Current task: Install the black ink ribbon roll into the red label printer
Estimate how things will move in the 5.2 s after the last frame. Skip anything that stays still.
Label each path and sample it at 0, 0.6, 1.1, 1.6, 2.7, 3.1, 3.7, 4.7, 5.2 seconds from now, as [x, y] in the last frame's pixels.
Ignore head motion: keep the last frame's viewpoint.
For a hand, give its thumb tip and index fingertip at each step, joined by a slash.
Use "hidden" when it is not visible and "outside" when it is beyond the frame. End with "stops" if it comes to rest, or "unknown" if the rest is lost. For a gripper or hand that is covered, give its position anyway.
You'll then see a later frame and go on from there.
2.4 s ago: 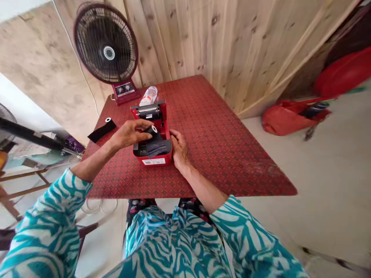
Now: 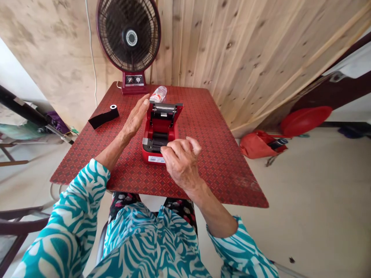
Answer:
left hand: [146, 101]/[151, 95] [150, 129]/[150, 120] [149, 131]/[145, 114] [145, 132]/[148, 120] [144, 141]/[147, 121] [144, 140]/[146, 124] [154, 135]/[158, 136] [159, 130]/[162, 132] [159, 135]/[164, 134]
right hand: [166, 149]/[159, 153] [164, 159]/[157, 158] [177, 130]/[179, 124] [181, 134]/[178, 128] [181, 138]/[176, 133] [181, 138]/[175, 132] stops

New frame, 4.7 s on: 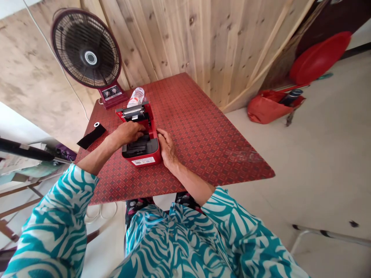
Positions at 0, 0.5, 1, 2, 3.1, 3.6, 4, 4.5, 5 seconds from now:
black ink ribbon roll: [140, 137] [142, 136] [105, 126] [112, 125] stops
black ink ribbon roll: [99, 128] [99, 128] [100, 129] [102, 131] [111, 139] [135, 153] [143, 143] [133, 137] [137, 136]
left hand: [141, 134]/[146, 135] [142, 139]/[147, 136] [106, 129]/[104, 122] [101, 130]/[98, 122] [110, 138]/[111, 128] [136, 151]/[128, 144] [120, 148]/[121, 143] [130, 143]/[127, 138] unknown

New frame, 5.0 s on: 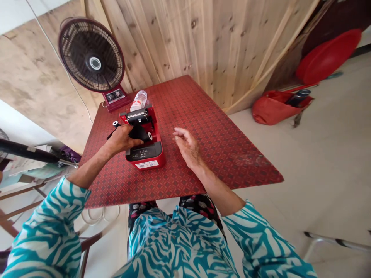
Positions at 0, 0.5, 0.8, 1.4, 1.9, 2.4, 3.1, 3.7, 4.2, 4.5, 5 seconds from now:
black ink ribbon roll: [141, 139] [143, 137] [144, 139] [141, 144] [138, 146] [140, 145] hidden hidden hidden hidden hidden
right hand: [174, 136]/[173, 130] [172, 138]/[171, 132] [165, 140]/[164, 129] [140, 149]/[138, 143] [147, 157]/[141, 160] [149, 164]/[143, 167] [151, 166]/[143, 168] [156, 153]/[153, 145] [157, 140]/[158, 127] [156, 141]/[155, 127] [155, 133]/[158, 125]

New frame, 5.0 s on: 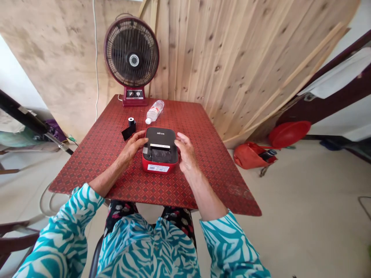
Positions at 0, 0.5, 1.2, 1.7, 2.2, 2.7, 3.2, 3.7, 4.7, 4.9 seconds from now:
red label printer with black lid: [161, 150] [160, 149] [162, 148] [165, 146] stops
black ink ribbon roll: [132, 124] [132, 124] [132, 124] [132, 124] [132, 124] [132, 124] [132, 124] [132, 124] [133, 121] [132, 111]
black ink ribbon roll: hidden hidden hidden [161, 141] [161, 141] [167, 141] [129, 110] [119, 121] [128, 123] [128, 123]
left hand: [148, 139]/[148, 132] [148, 145]/[149, 133] [146, 151]/[149, 134] [147, 147]/[148, 135] [160, 147]/[161, 143] [158, 144]/[161, 142] [121, 118]/[117, 107] [119, 124]/[112, 122] [129, 120]/[132, 116] [127, 112]/[127, 108]
right hand: [174, 140]/[176, 134] [175, 141]/[175, 136] [181, 142]/[177, 138] stops

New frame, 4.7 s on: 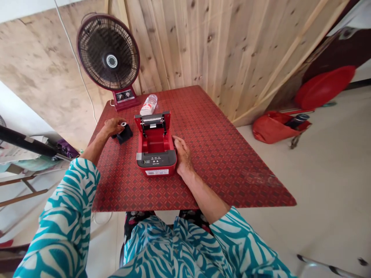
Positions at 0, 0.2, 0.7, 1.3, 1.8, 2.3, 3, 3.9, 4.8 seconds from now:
black ink ribbon roll: [125, 128] [118, 120] [125, 154] [146, 170] [143, 159] [155, 150] [155, 147] [155, 147] [150, 150]
left hand: [123, 127]/[125, 122] [116, 121]/[115, 116] [122, 153]/[117, 139] [136, 167]/[136, 154] [140, 154]/[137, 131] [151, 150]/[149, 139] [153, 149]/[153, 140] [156, 147]/[159, 144] [137, 131]/[137, 132]
right hand: [175, 139]/[171, 137] [175, 139]/[171, 137] [181, 141]/[182, 131] [158, 163]/[150, 151] [152, 166]/[151, 153] [177, 151]/[171, 144] [187, 154]/[170, 148] [179, 152]/[175, 144] [161, 151]/[158, 154]

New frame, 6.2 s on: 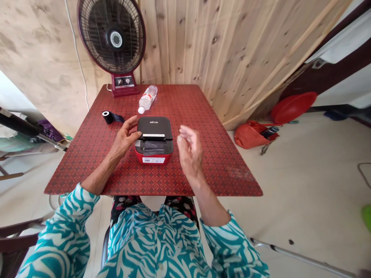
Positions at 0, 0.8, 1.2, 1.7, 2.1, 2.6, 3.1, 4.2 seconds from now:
right hand: [177, 139]/[177, 130] [171, 131]/[170, 126] [170, 131]/[170, 124] [167, 131]/[168, 121] [169, 132]/[169, 124] [177, 130]/[174, 125] [172, 132]/[171, 127] [173, 131]/[168, 127]

